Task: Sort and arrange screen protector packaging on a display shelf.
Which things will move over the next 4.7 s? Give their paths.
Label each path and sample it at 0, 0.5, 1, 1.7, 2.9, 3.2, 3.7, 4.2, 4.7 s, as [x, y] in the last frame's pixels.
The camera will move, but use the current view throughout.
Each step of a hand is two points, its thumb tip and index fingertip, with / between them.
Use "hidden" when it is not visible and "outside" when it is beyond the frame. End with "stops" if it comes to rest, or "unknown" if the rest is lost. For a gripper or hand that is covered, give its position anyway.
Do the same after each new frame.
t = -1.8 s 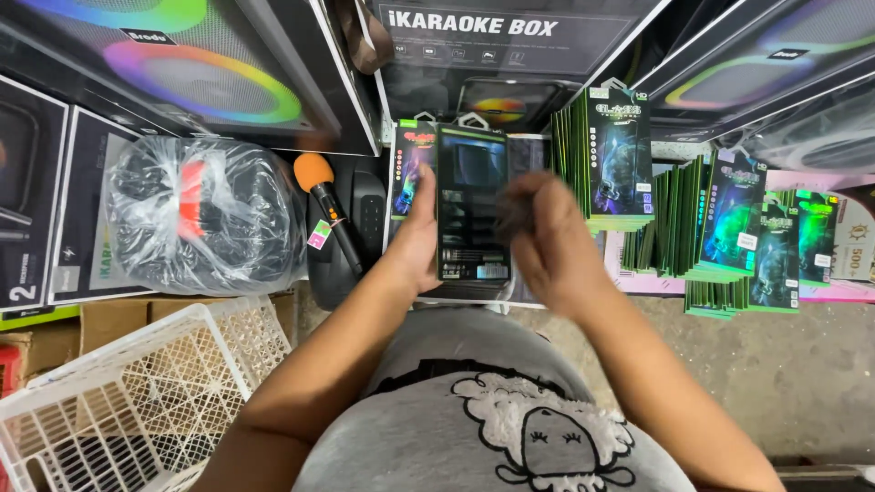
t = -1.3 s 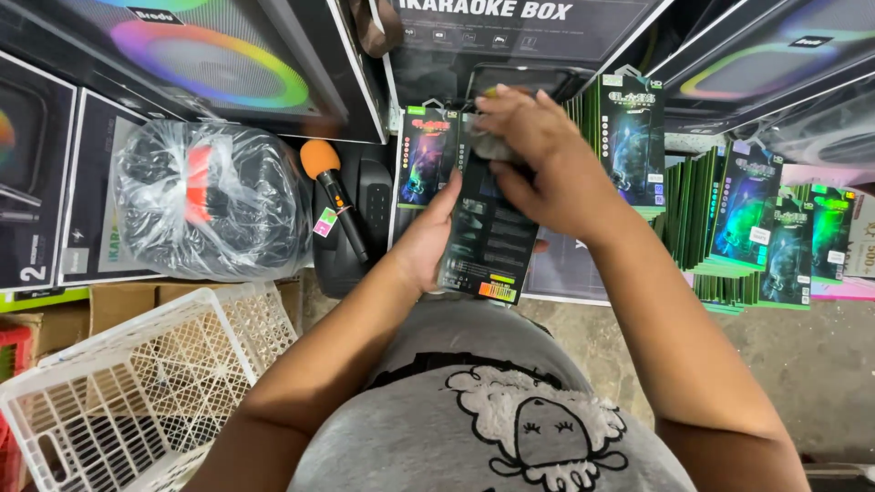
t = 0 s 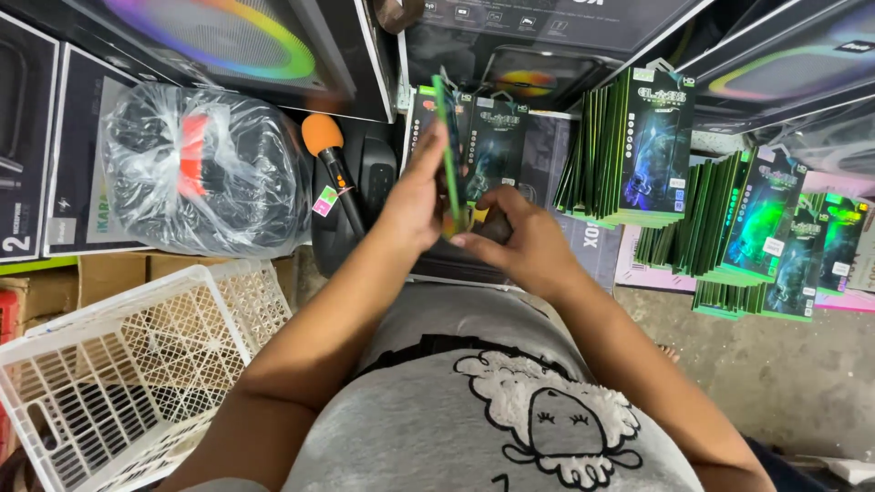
black and green screen protector package: [450, 157] [500, 151] [503, 155] [503, 173] stops
black and green screen protector package: [656, 144] [656, 144] [656, 144] [656, 144] [601, 137] [500, 174] [476, 224] [451, 198] [419, 182]
gray wiping cloth: [492, 225] [526, 226] [523, 225] hidden [626, 239] [561, 210] [477, 148] [474, 158] [436, 271]
left hand: [429, 124]/[453, 120] [479, 158]/[471, 128] [485, 144]/[485, 131] [513, 144]/[506, 121] [530, 126]/[539, 103] [468, 169]/[468, 123] [460, 209]/[471, 156] [396, 152]/[446, 149] [381, 149]/[409, 138]
right hand: [466, 242]/[481, 212] [519, 206]/[524, 184] [514, 206]/[524, 186] [621, 196]/[606, 180] [613, 200]/[618, 175] [543, 215]/[544, 185] [485, 175]/[461, 112] [447, 223]/[407, 186] [463, 280]/[423, 267]

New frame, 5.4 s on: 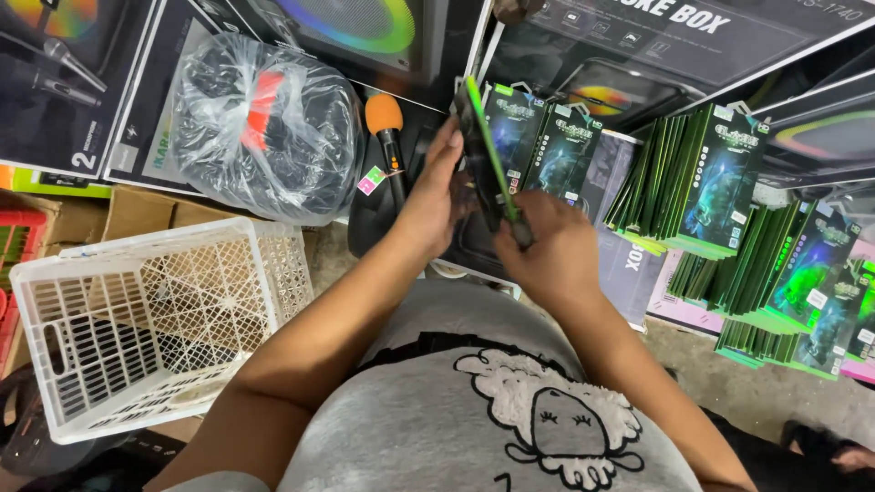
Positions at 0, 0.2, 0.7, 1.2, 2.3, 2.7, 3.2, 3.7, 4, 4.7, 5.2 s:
black and green screen protector package: [489, 161] [480, 170] [499, 198] [489, 183] [491, 223] [492, 235] [497, 236] [523, 228] stops
black and green screen protector package: [725, 179] [725, 179] [725, 179] [725, 179] [725, 179] [725, 179] [725, 179] [725, 179] [725, 179] outside [722, 153]
gray wiping cloth: [496, 189] [507, 169] [537, 111] [487, 141] hidden hidden hidden [791, 215] [788, 212] [781, 206] [704, 179]
left hand: [454, 137]/[456, 115] [453, 136]/[492, 148] [464, 152]/[525, 170] [451, 144]/[491, 148] [430, 206]/[425, 203] [442, 225]/[436, 219] [447, 225]/[428, 212] [642, 193]/[633, 154] [716, 191]/[681, 145] [737, 172]/[703, 125] [620, 182]/[623, 140]
right hand: [504, 227]/[516, 202] [467, 250]/[488, 230] [532, 129]/[530, 81] [486, 195]/[454, 159] [536, 244]/[535, 239] [531, 248]/[547, 244] [542, 265]/[556, 248] [775, 201]/[779, 194] [767, 194]/[778, 180] [763, 196]/[771, 172] [708, 187]/[712, 153]

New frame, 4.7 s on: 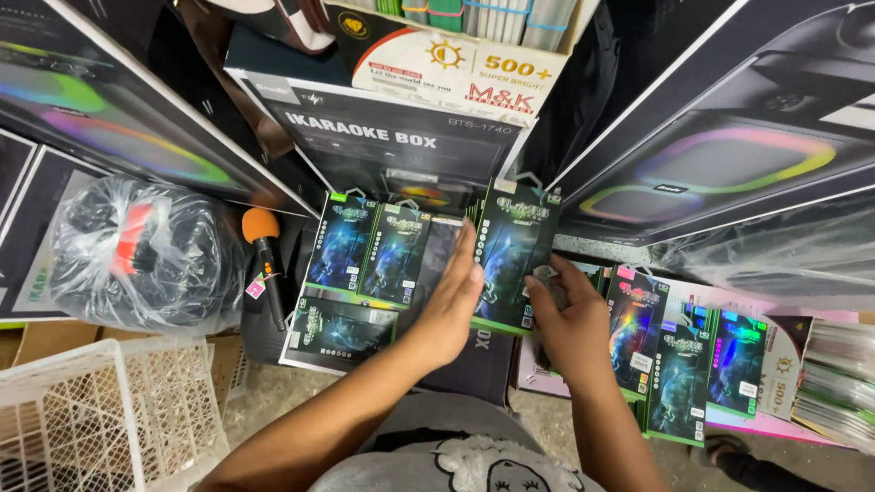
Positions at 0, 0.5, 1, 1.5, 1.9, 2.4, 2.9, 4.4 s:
black and green screen protector package: [513, 256] [402, 274] [343, 316] [309, 287] [273, 265] [293, 260] [301, 282] [327, 289]
gray wiping cloth: [550, 290] [462, 277] [285, 232] [266, 309] [259, 357] [364, 303] [275, 355] [285, 261]
left hand: [478, 271]/[467, 226] [388, 288]/[395, 247] [318, 323]/[336, 263] [255, 271]/[302, 267] [234, 255]/[261, 241] [257, 254]/[278, 234] [241, 247]/[328, 244] [284, 245]/[349, 264]
right hand: [530, 284]/[541, 259] [464, 285]/[465, 253] [311, 272]/[275, 238] [295, 339]/[257, 322] [297, 376]/[254, 364] [342, 312]/[350, 289] [278, 379]/[264, 333] [313, 287]/[279, 272]

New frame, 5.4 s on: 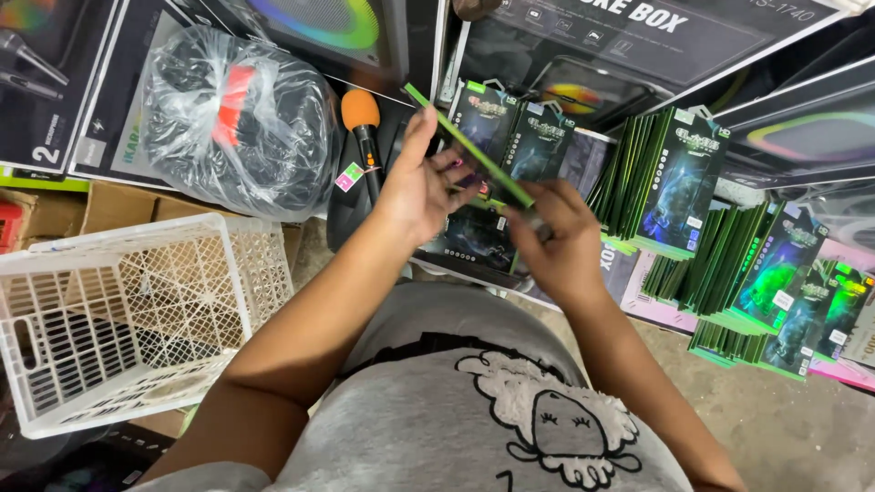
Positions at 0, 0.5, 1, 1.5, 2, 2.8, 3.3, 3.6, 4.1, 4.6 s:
black and green screen protector package: [472, 148] [473, 229] [468, 233] [467, 239] [464, 235] [494, 226] stops
gray wiping cloth: [537, 223] [542, 241] [525, 243] [529, 251] [527, 241] [583, 212] [697, 222] [745, 254] [801, 255] [750, 239]
left hand: [424, 107]/[453, 119] [420, 220]/[412, 215] [423, 227]/[410, 219] [420, 238]/[408, 229] [418, 226]/[405, 215] [547, 219]/[546, 211] [601, 222]/[598, 186] [713, 271]/[724, 240] [773, 231]/[733, 233] [726, 183]/[718, 161]
right hand: [508, 214]/[517, 188] [518, 239]/[529, 236] [510, 244]/[534, 226] [508, 255]/[529, 238] [508, 243]/[529, 223] [629, 215]/[620, 204] [800, 242]/[773, 236] [811, 235]/[792, 216] [869, 218]/[869, 200] [828, 225]/[790, 243]

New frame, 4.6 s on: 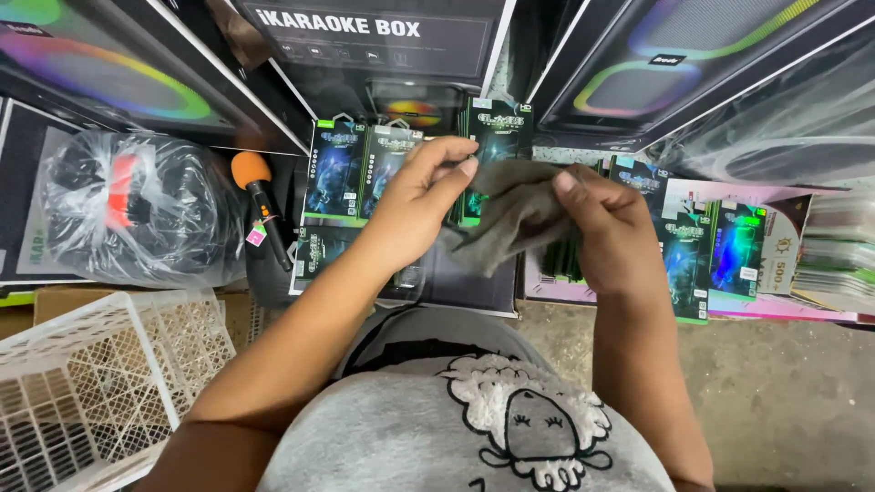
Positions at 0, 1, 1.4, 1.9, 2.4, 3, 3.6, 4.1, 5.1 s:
black and green screen protector package: [496, 144] [496, 144] [496, 144] [496, 144] [506, 141] [416, 203] [354, 204] [329, 182] [328, 169]
gray wiping cloth: [514, 212] [521, 210] [524, 220] [554, 175] [557, 166] [507, 117] [320, 162] [295, 249] [385, 204]
left hand: [470, 168]/[472, 148] [469, 185]/[475, 174] [500, 206]/[515, 188] [450, 154]/[446, 142] [472, 158]/[466, 131] [392, 236]/[414, 172] [312, 185]/[361, 177] [293, 174]/[317, 171] [300, 172]/[298, 141]
right hand: [564, 182]/[548, 207] [543, 208]/[542, 197] [531, 204]/[518, 168] [575, 148]/[560, 147] [578, 146]/[562, 138] [502, 126]/[502, 101] [360, 192]/[310, 161] [337, 254]/[285, 242] [364, 221]/[378, 192]

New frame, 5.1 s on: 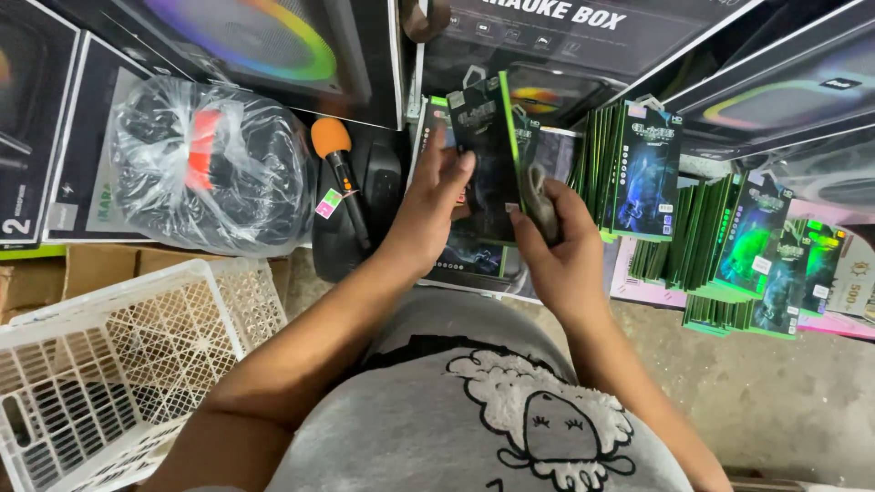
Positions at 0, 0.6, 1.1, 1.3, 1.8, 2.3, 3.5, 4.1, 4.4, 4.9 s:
black and green screen protector package: [489, 159] [521, 205] [513, 210] [495, 195] [443, 177] [431, 162] [478, 236] stops
black and green screen protector package: [647, 171] [647, 171] [647, 171] [647, 171] [647, 171] [647, 171] [647, 171] [647, 171] [647, 171] [673, 160]
gray wiping cloth: [541, 202] [586, 126] [489, 155] [466, 189] [428, 261] [510, 233] [548, 261] [608, 246] [642, 238] [707, 221]
left hand: [464, 159]/[440, 122] [465, 149]/[555, 171] [468, 157]/[526, 170] [440, 151]/[490, 163] [381, 136]/[473, 140] [391, 142]/[409, 142] [422, 232]/[396, 245] [625, 176]/[600, 143] [650, 182]/[610, 147] [659, 167]/[640, 120]
right hand: [517, 218]/[532, 189] [615, 153]/[607, 104] [523, 178]/[494, 137] [499, 210]/[466, 172] [470, 268]/[425, 250] [485, 229]/[496, 204] [537, 261]/[542, 240] [712, 190]/[701, 200] [695, 184]/[683, 200] [701, 183]/[702, 184]

